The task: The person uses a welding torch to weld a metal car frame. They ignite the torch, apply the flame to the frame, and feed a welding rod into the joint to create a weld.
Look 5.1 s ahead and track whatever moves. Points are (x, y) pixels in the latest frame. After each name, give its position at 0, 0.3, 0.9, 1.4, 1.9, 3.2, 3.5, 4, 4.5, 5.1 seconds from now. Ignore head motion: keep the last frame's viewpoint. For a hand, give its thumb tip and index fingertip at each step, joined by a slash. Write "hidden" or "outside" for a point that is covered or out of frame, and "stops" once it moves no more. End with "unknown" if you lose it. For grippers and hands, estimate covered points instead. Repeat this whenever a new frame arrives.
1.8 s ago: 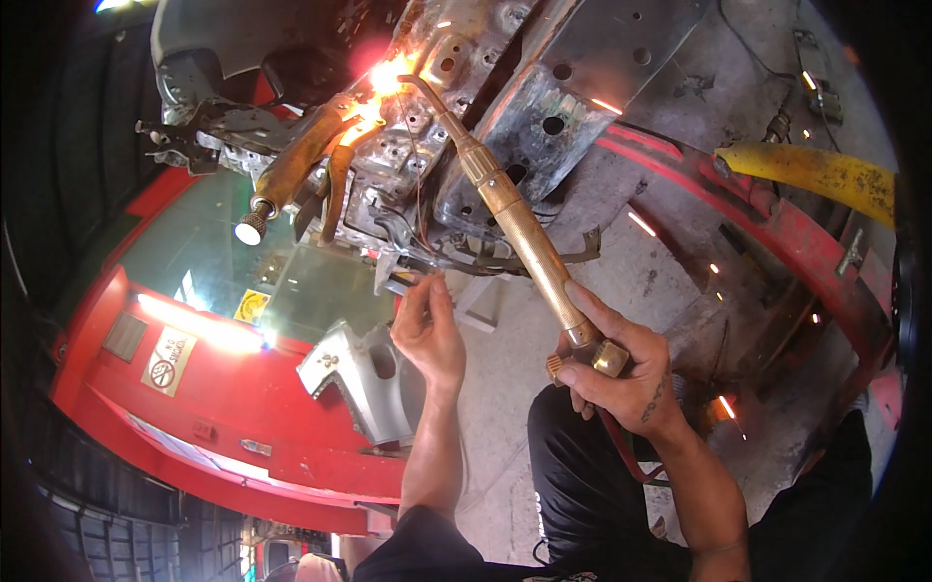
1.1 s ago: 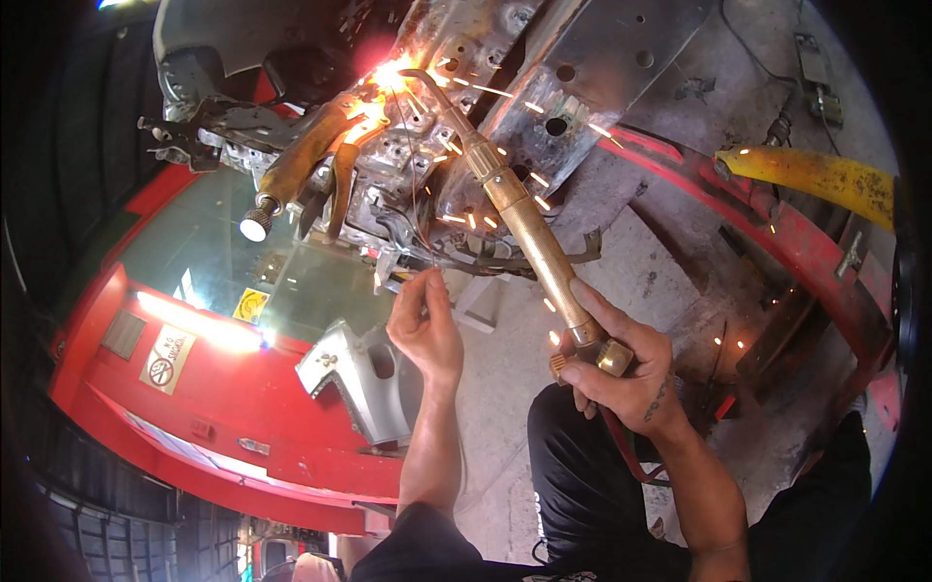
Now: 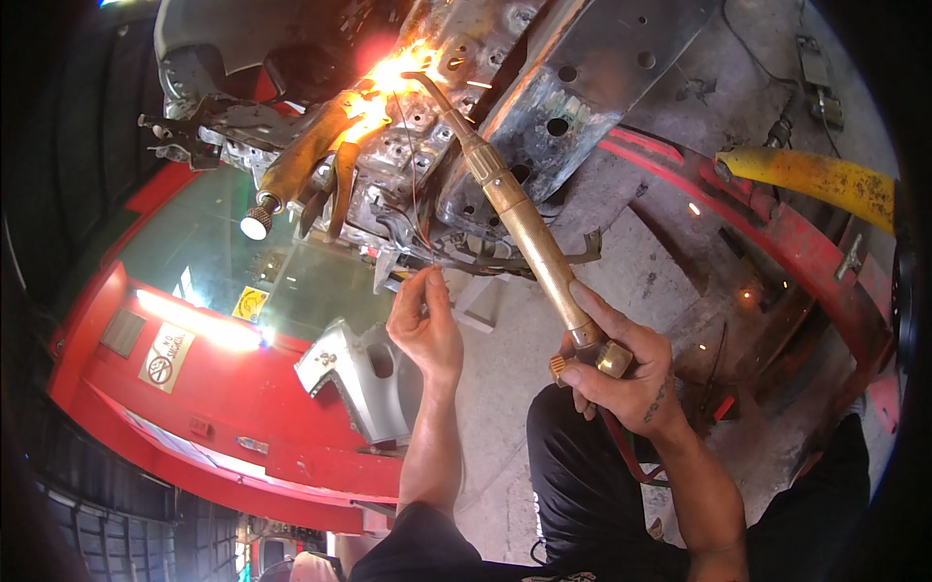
thin welding filler rod: (414, 191) (413, 190) (435, 203) (521, 268) (556, 324) (490, 372) (492, 370) (495, 366) (489, 368) (487, 368)
left hand: (432, 275)/(436, 269) (433, 275)/(436, 269) (449, 290)/(450, 287) (515, 335)/(515, 329) (544, 370)/(547, 363) (562, 381)/(559, 374) stops

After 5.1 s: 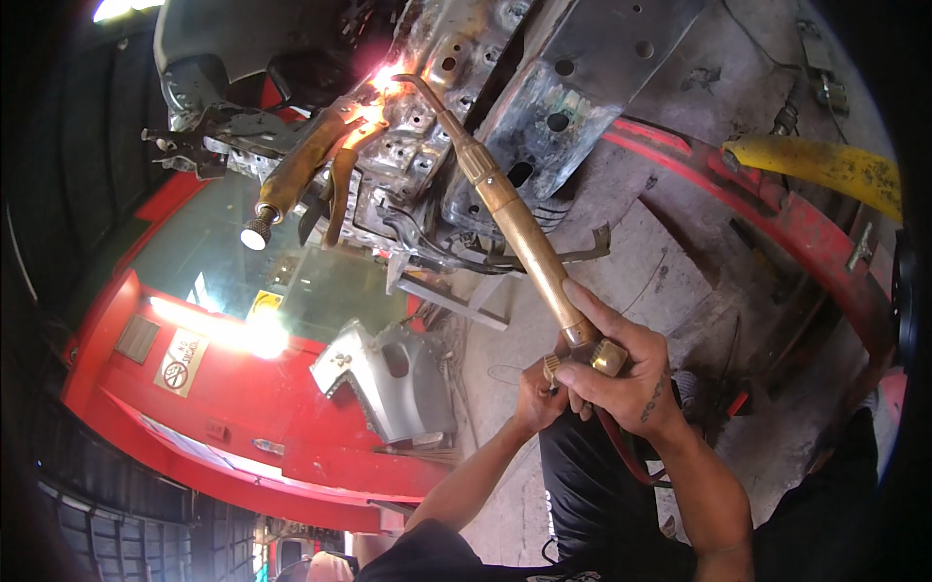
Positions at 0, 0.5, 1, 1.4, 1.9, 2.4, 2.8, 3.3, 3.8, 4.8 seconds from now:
thin welding filler rod: (498, 367) (499, 367) (501, 366) (501, 366) (501, 368) (559, 331) (462, 243) (428, 197) stops
left hand: (572, 380)/(574, 373) (574, 382)/(576, 373) (576, 378)/(577, 367) (573, 380)/(573, 369) (568, 380)/(567, 372) (555, 378)/(555, 375) (480, 337)/(481, 333) (455, 280)/(458, 279) stops

